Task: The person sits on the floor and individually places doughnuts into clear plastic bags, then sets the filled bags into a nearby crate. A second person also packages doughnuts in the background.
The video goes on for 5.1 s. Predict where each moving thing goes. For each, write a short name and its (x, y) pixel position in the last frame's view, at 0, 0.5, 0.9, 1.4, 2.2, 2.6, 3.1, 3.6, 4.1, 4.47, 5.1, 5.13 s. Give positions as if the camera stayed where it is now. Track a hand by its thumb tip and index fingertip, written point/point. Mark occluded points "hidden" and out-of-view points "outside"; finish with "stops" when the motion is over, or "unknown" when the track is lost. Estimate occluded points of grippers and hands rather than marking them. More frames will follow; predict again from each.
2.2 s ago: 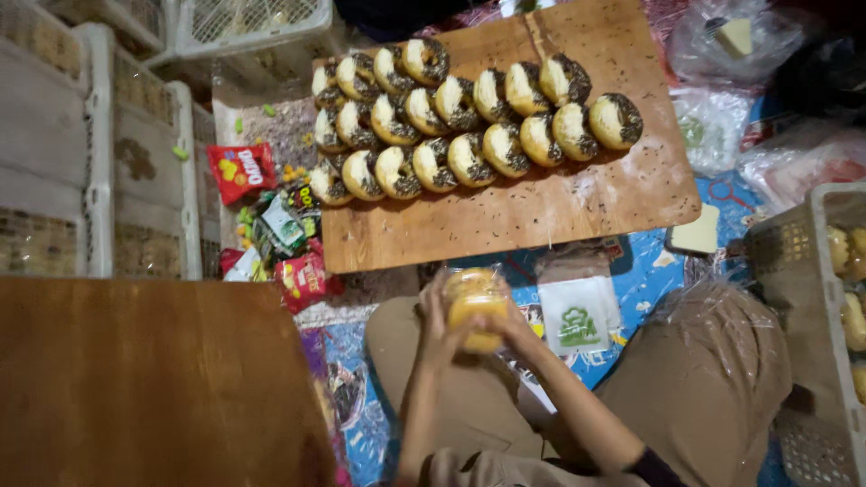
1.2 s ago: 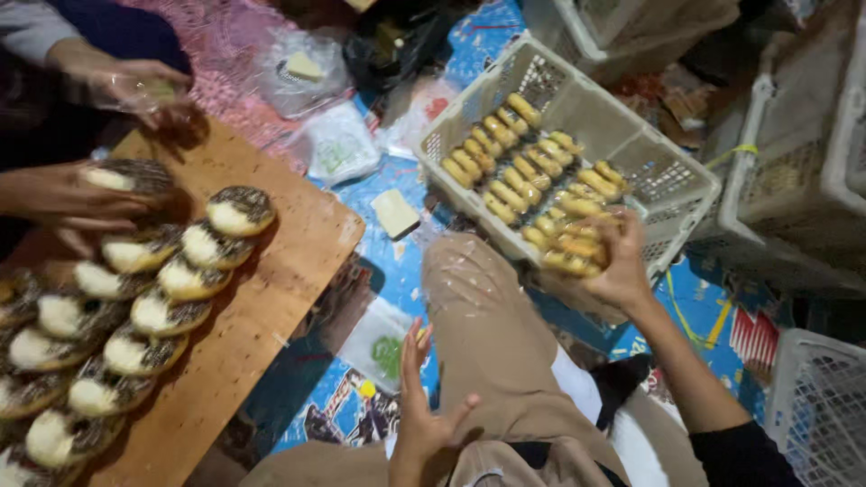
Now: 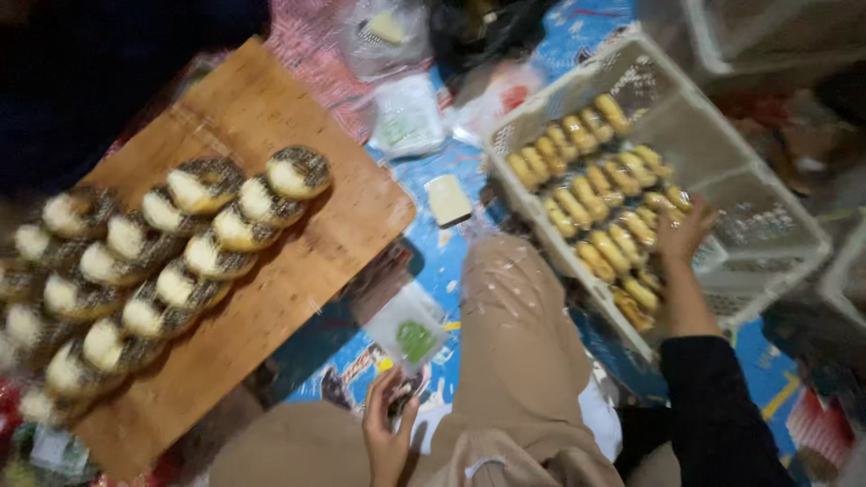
chocolate and cream doughnut: (298, 172) (298, 172) (298, 172) (298, 172) (340, 241) (318, 335) (243, 478) (247, 486) (327, 474) outside outside outside
clear bag with green logo: (410, 333) (409, 352) (402, 353) (337, 366) (254, 432) (259, 416) (222, 462) (255, 469) (333, 464) outside outside outside
left hand: (416, 397)/(398, 368) (393, 431)/(376, 408) (337, 435)/(313, 421) (280, 408)/(260, 366) (204, 456)/(207, 429) (196, 451)/(207, 411) outside/(174, 443) outside/(231, 428) (274, 478)/(285, 433) outside outside outside
right hand: (658, 201)/(699, 187) (409, 362)/(397, 349) (385, 359)/(384, 355) (336, 439)/(286, 393) (350, 283)/(355, 211) (321, 365)/(324, 312) outside/(246, 456) (306, 467)/(268, 442) outside outside (377, 387)/(342, 388) (370, 411)/(328, 398)

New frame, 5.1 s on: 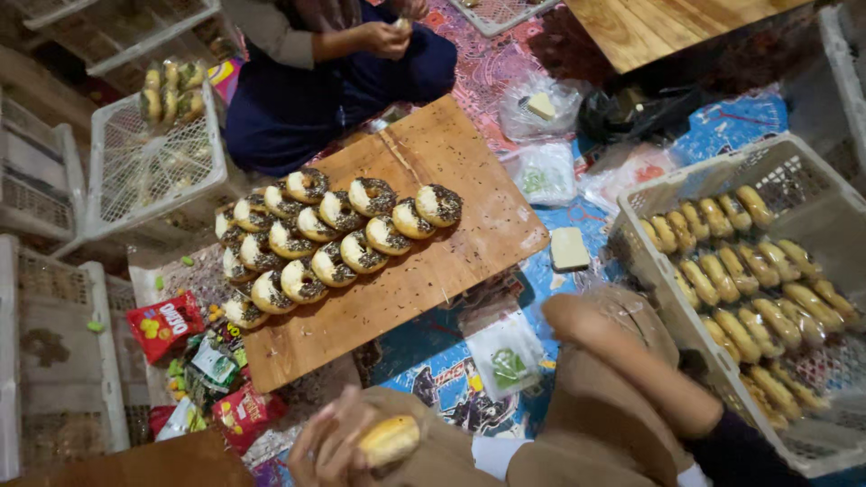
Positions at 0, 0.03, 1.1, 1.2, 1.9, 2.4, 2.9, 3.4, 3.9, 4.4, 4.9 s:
chocolate and cream doughnut: (388, 441) (395, 447) (417, 352) (416, 356) (404, 353) stops
chocolate and cream doughnut: (437, 206) (437, 206) (437, 206) (437, 206) (437, 206) (457, 233) (461, 273) (401, 352) (406, 358) (457, 419) (450, 369)
clear bag with green logo: (388, 441) (395, 450) (417, 352) (416, 356) (404, 353) stops
clear bag with green logo: (505, 358) (505, 358) (504, 357) (499, 360) (344, 373) (339, 405) (384, 350) (388, 349) (405, 358) (458, 424) (450, 373)
left hand: (359, 403)/(354, 395) (358, 398)/(355, 392) (428, 346)/(401, 338) (466, 343)/(446, 328) (314, 375)/(324, 363) (298, 416)/(324, 389) (346, 366)/(373, 337) (364, 371)/(374, 331) (400, 383)/(401, 367) (446, 388)/(433, 376) (428, 403)/(423, 396)
right hand: (499, 348)/(470, 338) (490, 363)/(459, 341) (489, 355)/(488, 354) (489, 367)/(486, 367) (423, 221)/(463, 187) (488, 253)/(491, 188) (459, 299)/(480, 253) (400, 382)/(398, 320) (409, 357)/(403, 346) (458, 363)/(451, 347) (448, 404)/(438, 400)

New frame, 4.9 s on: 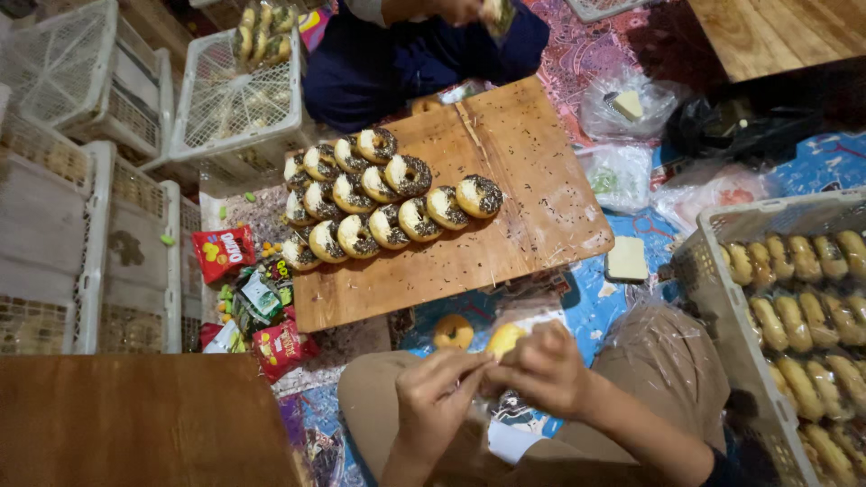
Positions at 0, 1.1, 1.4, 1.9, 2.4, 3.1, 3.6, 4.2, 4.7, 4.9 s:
chocolate and cream doughnut: (506, 344) (440, 343) (450, 327) (450, 332) stops
chocolate and cream doughnut: (478, 196) (478, 196) (478, 196) (478, 196) (493, 208) (459, 352) (423, 347) (545, 396) (492, 374) (462, 402)
clear bag with green logo: (506, 346) (440, 343) (450, 327) (450, 332) stops
clear bag with green logo: (534, 346) (534, 346) (523, 341) (458, 303) (357, 329) (416, 338) (410, 349) (548, 402) (495, 377) (463, 410)
left hand: (487, 368)/(484, 360) (422, 342)/(411, 350) (455, 324)/(439, 310) (439, 300)/(443, 291) (330, 335)/(348, 323) (388, 342)/(416, 306) (426, 360)/(427, 312) (525, 390)/(511, 386) (488, 399)/(483, 393) (437, 368)/(440, 369)
right hand: (500, 375)/(494, 368) (524, 337)/(518, 317) (525, 342)/(528, 343) (482, 384)/(459, 323) (486, 228)/(515, 171) (462, 379)/(475, 330) (480, 368)/(468, 340) (563, 374)/(546, 361) (561, 327)/(544, 310) (541, 344)/(522, 320)

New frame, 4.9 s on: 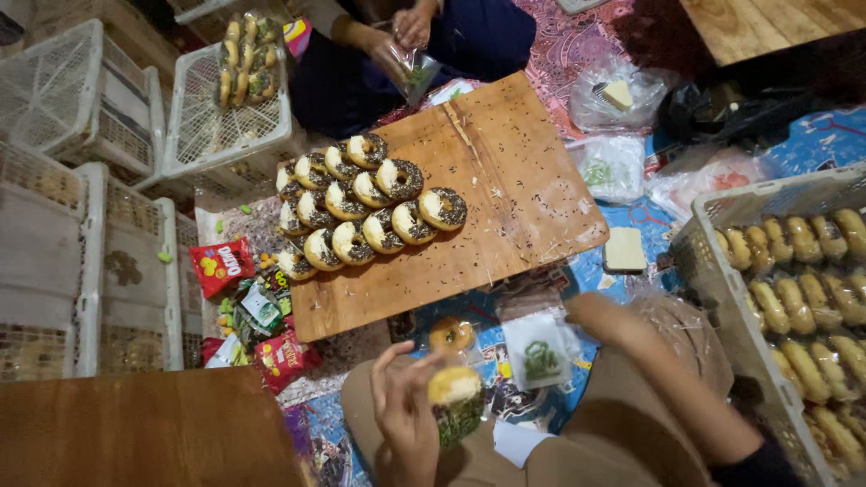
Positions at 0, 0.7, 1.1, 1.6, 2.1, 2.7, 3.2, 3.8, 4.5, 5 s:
chocolate and cream doughnut: (455, 398) (439, 339) (448, 327) (448, 327) (448, 327) (448, 327) (448, 327) (448, 327) (448, 327) hidden
chocolate and cream doughnut: (441, 208) (441, 208) (441, 208) (441, 208) (473, 229) (467, 331) (449, 330) (455, 333) (470, 360) (417, 358)
clear bag with green logo: (455, 406) (439, 339) (448, 327) (448, 327) (448, 327) (448, 327) (448, 327) (448, 327) (448, 327) hidden
clear bag with green logo: (539, 354) (539, 354) (536, 330) (438, 343) (374, 359) (405, 335) (421, 319) (461, 337) (470, 360) (417, 357)
left hand: (429, 364)/(433, 365) (408, 337)/(401, 349) (509, 305)/(470, 279) (403, 318)/(409, 310) (342, 359)/(362, 338) (364, 342)/(400, 307) (428, 333)/(432, 294) (488, 345)/(492, 333) (479, 397)/(471, 383) (386, 364)/(386, 365)
right hand: (538, 334)/(518, 311) (522, 329)/(521, 308) (543, 335)/(538, 335) (446, 369)/(432, 329) (482, 246)/(496, 186) (455, 358)/(474, 304) (465, 348)/(462, 297) (520, 388)/(513, 378) (555, 340)/(533, 336) (434, 347)/(440, 346)

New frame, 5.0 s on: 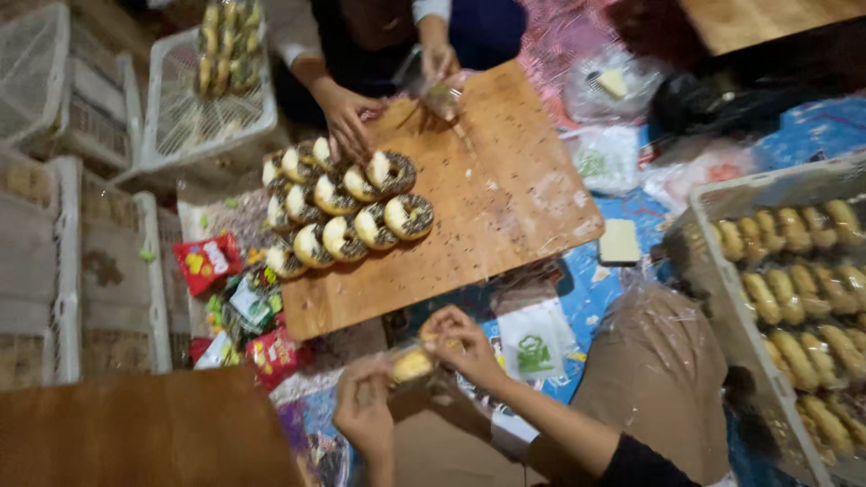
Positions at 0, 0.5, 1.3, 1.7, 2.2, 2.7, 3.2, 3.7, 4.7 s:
chocolate and cream doughnut: hidden hidden (423, 463) (522, 413) hidden hidden hidden hidden hidden
chocolate and cream doughnut: hidden hidden (416, 439) (518, 386) hidden hidden hidden hidden hidden
chocolate and cream doughnut: hidden hidden (412, 418) (506, 364) hidden hidden hidden hidden hidden
chocolate and cream doughnut: (411, 365) (431, 345) (399, 394) (525, 336) hidden hidden hidden hidden hidden
chocolate and cream doughnut: (409, 216) (409, 216) (409, 216) (409, 216) (409, 216) (409, 216) (409, 216) (409, 216) (405, 234)
clear bag with green logo: hidden hidden (423, 463) (522, 413) hidden hidden hidden hidden hidden
clear bag with green logo: hidden hidden (416, 439) (518, 386) hidden hidden hidden hidden hidden
clear bag with green logo: hidden hidden (412, 418) (506, 364) hidden hidden hidden hidden hidden
clear bag with green logo: (411, 365) (432, 347) (402, 395) (517, 338) hidden hidden hidden hidden hidden
clear bag with green logo: (533, 348) (533, 348) (533, 348) (533, 348) (533, 348) (533, 348) (533, 348) (525, 355) (409, 388)
left hand: (379, 373)/(380, 374) (412, 356)/(399, 353) outside/(369, 412) (502, 450)/(519, 362) (574, 342)/(576, 328) (521, 362)/(524, 353) (409, 423)/(413, 414) (527, 372)/(533, 359) (391, 385)/(410, 376)
right hand: (428, 355)/(434, 353) (436, 354)/(455, 358) outside/(408, 403) (523, 429)/(528, 349) outside (852, 372)/outside (518, 345)/(516, 332) (543, 383)/(531, 370) (399, 254)/(419, 203)

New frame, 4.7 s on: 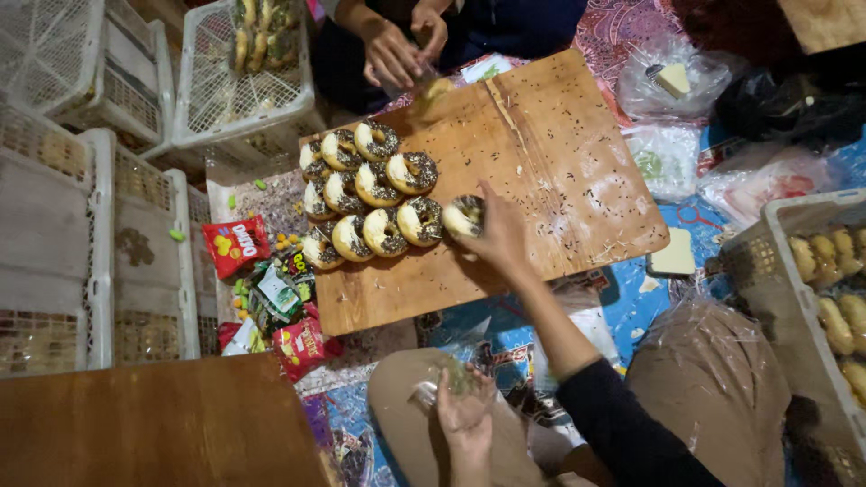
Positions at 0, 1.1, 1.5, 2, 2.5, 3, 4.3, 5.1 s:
chocolate and cream doughnut: (467, 219) (551, 363) (515, 359) (481, 344) (608, 429) (581, 394) (466, 398) (452, 430)
clear bag with green logo: (453, 377) (501, 342) (479, 339) (463, 337) (593, 420) (573, 379) (460, 394) (451, 429)
left hand: (442, 374)/(461, 367) (473, 350)/(500, 312) (516, 374)/(521, 314) (485, 340)/(494, 304) (580, 382)/(570, 370) (574, 431)/(576, 419) (430, 361)/(432, 358) (430, 449)/(434, 461)
right hand: (458, 239)/(484, 187) (541, 384)/(560, 335) (538, 389)/(549, 340) (559, 365)/(545, 359) (611, 379)/(600, 351) (599, 397)/(597, 386) (505, 357)/(477, 340) (481, 418)/(483, 427)

